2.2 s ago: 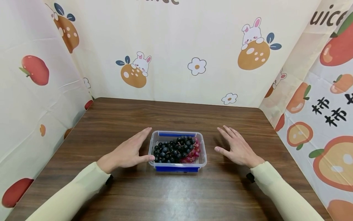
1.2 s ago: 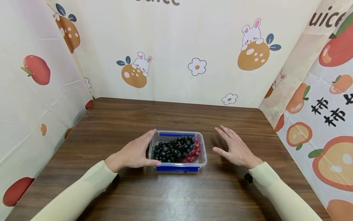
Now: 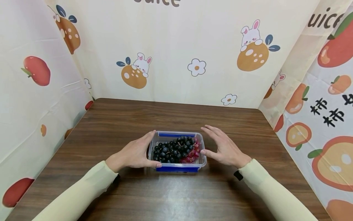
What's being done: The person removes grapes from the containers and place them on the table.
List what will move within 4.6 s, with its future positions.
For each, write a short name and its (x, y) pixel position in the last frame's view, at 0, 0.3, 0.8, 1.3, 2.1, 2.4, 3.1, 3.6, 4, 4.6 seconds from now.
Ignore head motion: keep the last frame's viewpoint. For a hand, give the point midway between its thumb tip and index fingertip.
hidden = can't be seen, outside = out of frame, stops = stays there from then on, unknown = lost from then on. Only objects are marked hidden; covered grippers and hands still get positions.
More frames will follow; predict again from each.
right hand: (202, 140) (200, 141) (195, 142) (191, 143) (182, 147) (179, 149) (174, 152) stops

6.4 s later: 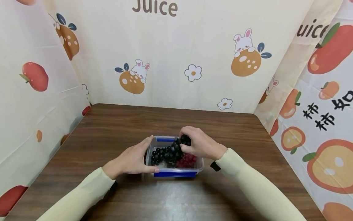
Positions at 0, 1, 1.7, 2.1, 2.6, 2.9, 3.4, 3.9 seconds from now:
bunch of black grapes: (180, 145) (198, 122) (208, 124) (209, 128) (209, 133) (210, 135) stops
right hand: (181, 143) (202, 121) (211, 121) (211, 125) (210, 133) (211, 135) (211, 133) (205, 129)

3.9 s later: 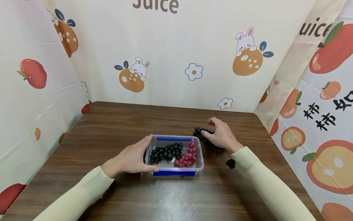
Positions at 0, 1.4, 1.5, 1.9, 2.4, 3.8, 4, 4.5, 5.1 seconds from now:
right hand: (205, 128) (185, 135) (184, 137) (180, 142) (177, 146) (171, 152) (171, 152) (169, 154) (168, 156)

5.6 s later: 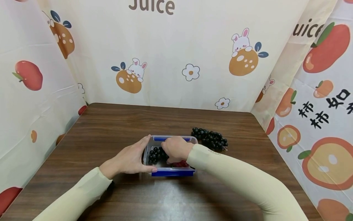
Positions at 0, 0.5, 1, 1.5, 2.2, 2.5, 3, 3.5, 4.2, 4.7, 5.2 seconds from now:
bunch of black grapes: (164, 153) (163, 154) (164, 154) (164, 154) (164, 148) (165, 145) (168, 141) (173, 135) (181, 133) (187, 129) (195, 126)
right hand: (166, 158) (166, 161) (167, 159) (168, 159) (165, 151) (166, 147) (171, 142) (178, 139) (185, 138) (193, 135) (199, 128)

